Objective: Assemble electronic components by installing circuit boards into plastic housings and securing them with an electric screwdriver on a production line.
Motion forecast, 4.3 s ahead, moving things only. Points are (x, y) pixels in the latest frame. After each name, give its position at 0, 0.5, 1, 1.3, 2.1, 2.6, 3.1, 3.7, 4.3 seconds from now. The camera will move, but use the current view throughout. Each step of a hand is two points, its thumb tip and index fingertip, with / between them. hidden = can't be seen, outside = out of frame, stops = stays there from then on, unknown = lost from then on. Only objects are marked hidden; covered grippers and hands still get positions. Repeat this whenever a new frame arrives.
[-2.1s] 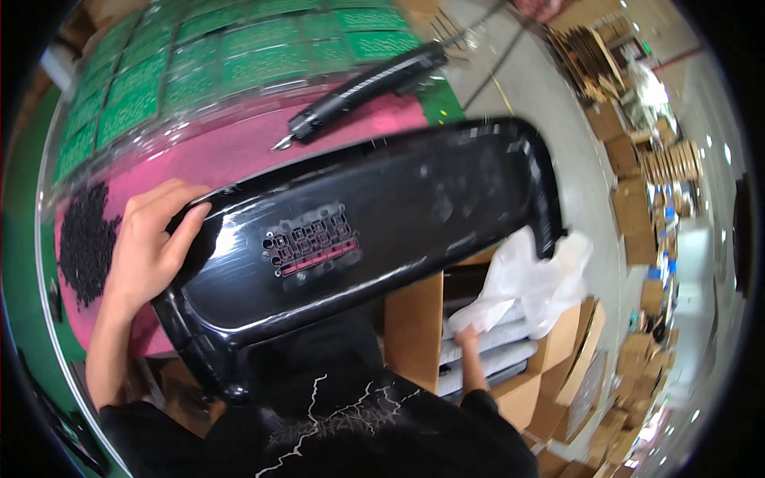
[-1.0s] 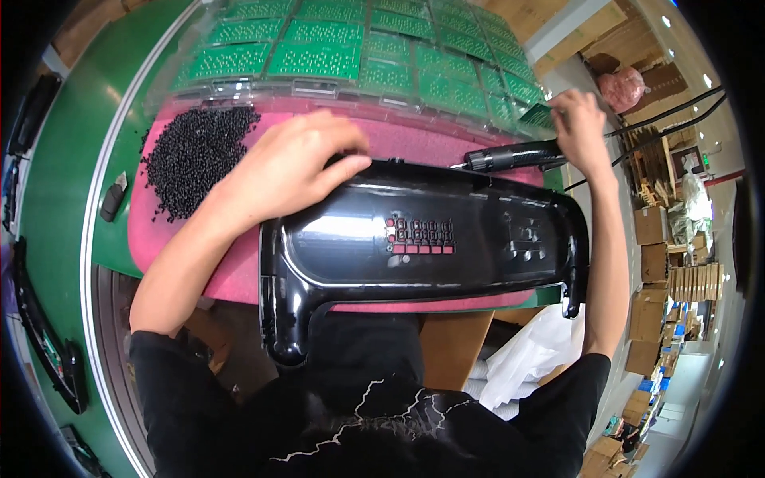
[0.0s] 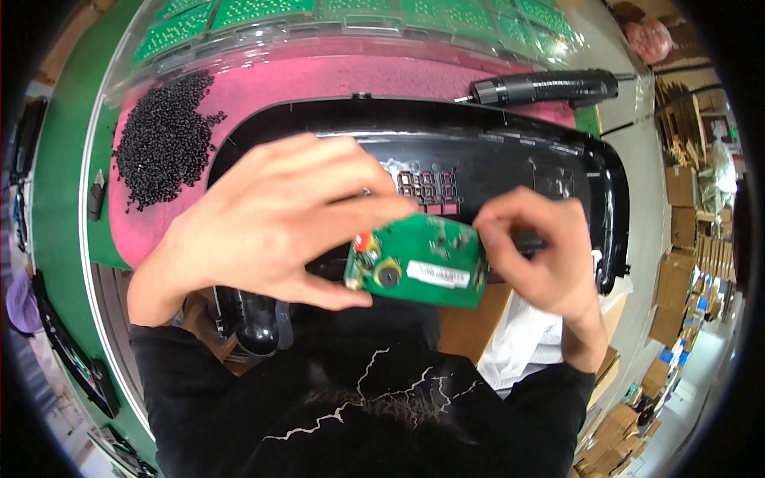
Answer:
green circuit board: (416, 259) (423, 207) (411, 188) stops
black electric screwdriver: (544, 88) (544, 88) (544, 88) (544, 88) (544, 88) (555, 96) (565, 60) (611, 81) (624, 197)
handful of small black screws: hidden hidden hidden hidden hidden hidden (152, 147) (195, 116) (413, 150)
left hand: (354, 281)/(401, 200) (354, 242)/(383, 162) (353, 233)/(377, 149) (354, 231)/(376, 151) unknown
right hand: (482, 236)/(483, 219) (481, 251)/(489, 169) (474, 223)/(474, 159) (474, 223)/(475, 158) (471, 197)/(498, 117) (600, 124)/(627, 89) (596, 58)/(627, 35) (675, 76)/(655, 20) (705, 258)/(719, 175)

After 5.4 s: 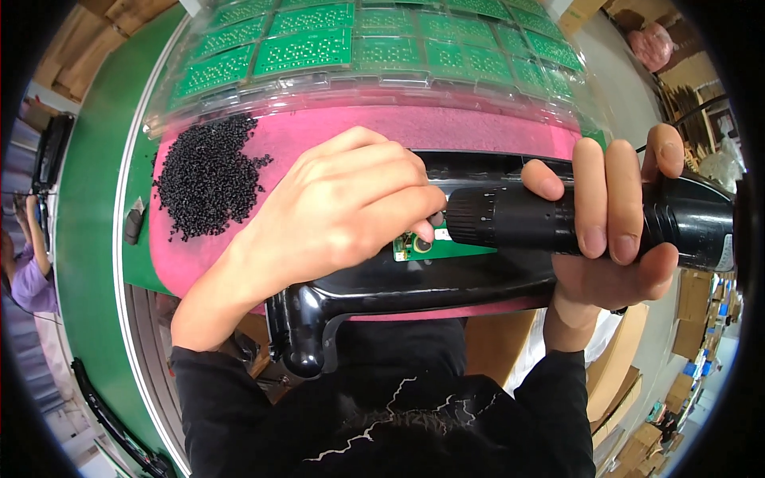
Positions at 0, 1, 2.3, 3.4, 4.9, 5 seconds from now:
black electric screwdriver: (592, 220) (579, 210) (555, 186) (540, 205) (528, 191) (522, 191)
handful of small black screws: (435, 220) (439, 198) hidden (425, 217) (426, 194) (424, 201)
left hand: (417, 233)/(423, 194) (429, 195)/(411, 172) (406, 256)/(409, 231) (417, 232)/(420, 212) (415, 191)/(423, 185) (417, 189)/(424, 186)
right hand: (669, 285)/(671, 163) (684, 282)/(693, 190) (576, 183)/(593, 134) (670, 268)/(678, 189) (646, 275)/(669, 185) (643, 279)/(664, 179)

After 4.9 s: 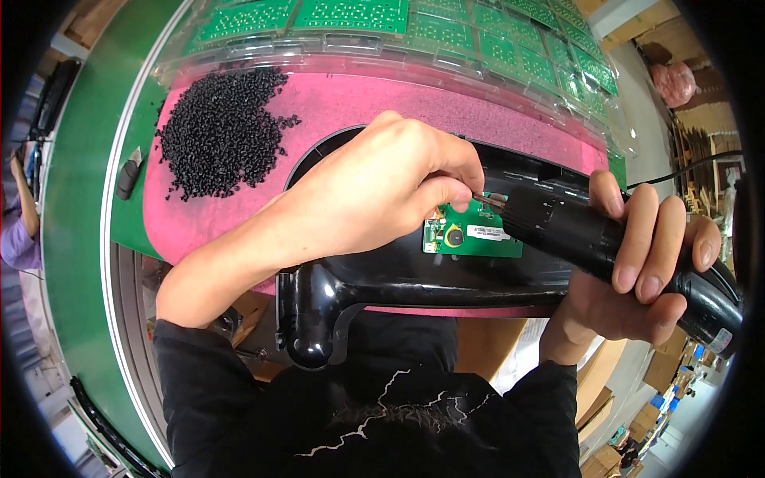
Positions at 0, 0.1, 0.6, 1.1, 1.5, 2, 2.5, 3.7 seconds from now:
black electric screwdriver: (622, 253) (620, 255) (617, 248) (625, 244) (629, 240) (603, 240) (653, 251) (612, 254)
left hand: (464, 190)/(472, 185) (467, 189)/(473, 186) (458, 204)/(465, 188) (461, 208)/(463, 192) (465, 210)/(467, 192) (462, 160)/(453, 152) (466, 185)/(451, 163) (452, 154)/(452, 145)
right hand: (669, 334)/(700, 264) (667, 336)/(699, 260) (663, 318)/(692, 245) (691, 289)/(704, 238) (700, 282)/(708, 235) (601, 268)/(638, 185) (721, 319)/(734, 260) (658, 303)/(685, 246)

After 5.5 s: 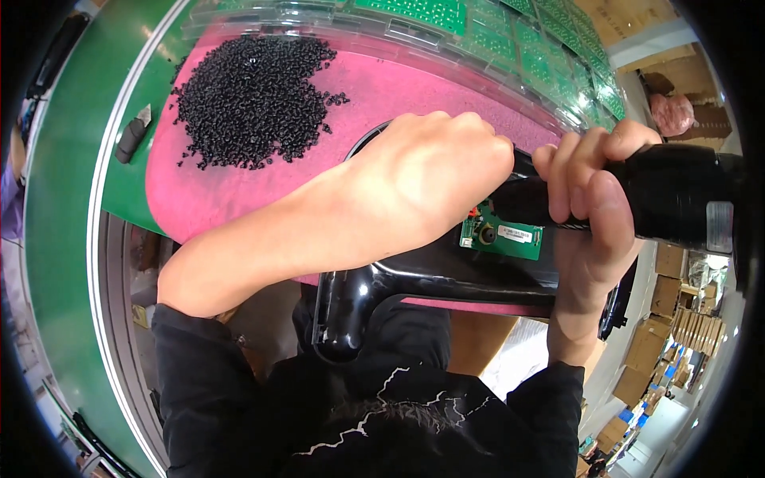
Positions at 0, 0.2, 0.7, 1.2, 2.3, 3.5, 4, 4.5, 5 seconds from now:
black electric screwdriver: (616, 194) (614, 226) (620, 259) (614, 254) (616, 258) (632, 278) (628, 270) (613, 263) (620, 264)
handful of small black screws: hidden hidden (509, 211) (503, 206) (517, 197) hidden (520, 215) hidden hidden
left hand: (477, 177)/(477, 161) (467, 197)/(465, 181) (494, 206)/(497, 195) (492, 213)/(498, 188) (497, 204)/(508, 184) (490, 216)/(486, 199) (501, 213)/(506, 200) (575, 217)/(569, 87) (520, 119)/(512, 82)
right hand: (596, 185)/(605, 142) (648, 236)/(656, 177) (693, 297)/(700, 260) (691, 297)/(700, 249) (685, 303)/(701, 257) (659, 295)/(672, 255) (701, 317)/(712, 282) (646, 284)/(653, 230) (569, 289)/(607, 232)

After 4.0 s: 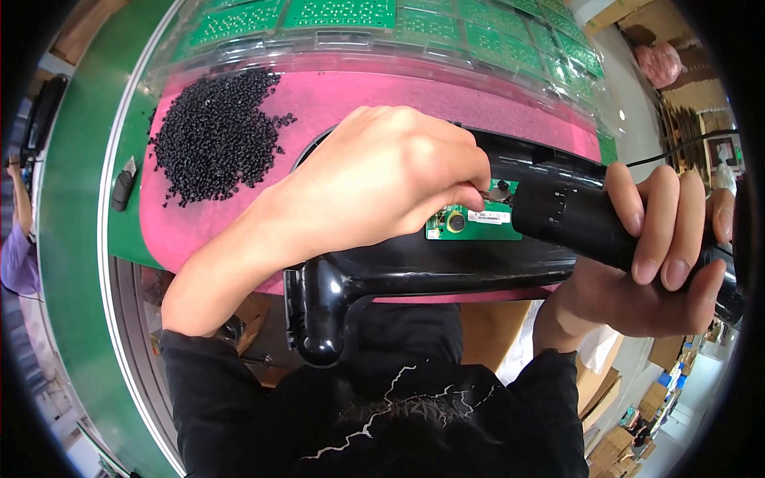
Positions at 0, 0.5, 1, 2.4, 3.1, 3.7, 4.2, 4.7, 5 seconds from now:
black plastic housing: (480, 244) (480, 244) (480, 244) (53, 229) hidden hidden hidden hidden hidden
green circuit board: (476, 213) (476, 213) (476, 213) (40, 222) hidden hidden hidden hidden hidden
black electric screwdriver: (624, 233) (605, 228) (612, 228) (575, 113) stops
white foam wrapping sheet: (526, 341) (526, 341) (526, 341) (526, 341) (574, 319) (593, 353) outside (398, 466) (398, 466)
left hand: (463, 196)/(466, 182) (517, 185)/(477, 41) (453, 94)/(435, 58) (62, 310)/(63, 284) (45, 165)/(50, 153) (130, 120)/(131, 63) (506, 271)/(512, 261) (485, 257)/(487, 254) (454, 257)/(453, 261)
right hand: (713, 281)/(720, 232) (627, 251)/(631, 181) (513, 272)/(558, 194) outside (579, 305)/(597, 323) (602, 383)/(601, 384) outside (451, 450)/(455, 446) (460, 416)/(461, 409)

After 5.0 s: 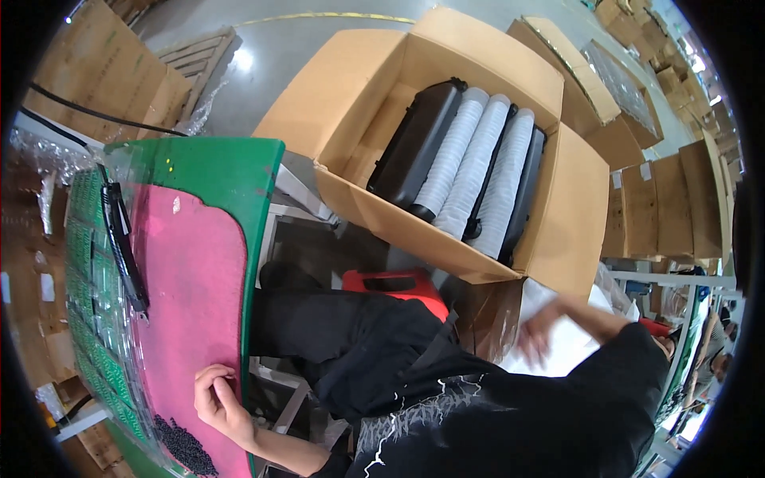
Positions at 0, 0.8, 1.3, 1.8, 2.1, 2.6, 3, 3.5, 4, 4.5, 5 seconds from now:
black plastic housing: (493, 173) (493, 173) (491, 170) (537, 31) (197, 267) (184, 385) (193, 373) (203, 353) stops
green circuit board: hidden hidden hidden hidden (90, 225) (90, 225) (106, 195) (80, 369) (158, 389) (191, 377) (193, 367)
left hand: (217, 376)/(223, 373) (241, 359)/(236, 355) (247, 360)/(249, 355) (244, 420)/(249, 412) (153, 390)/(157, 380) (180, 384)/(173, 380) (176, 385)/(167, 383) (151, 395)/(112, 392) (187, 411)/(140, 393) (220, 411)/(183, 390) (217, 401)/(182, 385)
right hand: (506, 265)/(502, 258) (484, 159)/(477, 159) (493, 193)/(482, 179) (553, 24)/(536, 18) (273, 235)/(254, 241) (102, 192)/(78, 209) (123, 164)/(90, 183) (95, 367)/(42, 309) (148, 328)/(140, 325) (214, 351)/(167, 339) (214, 331)/(172, 327)

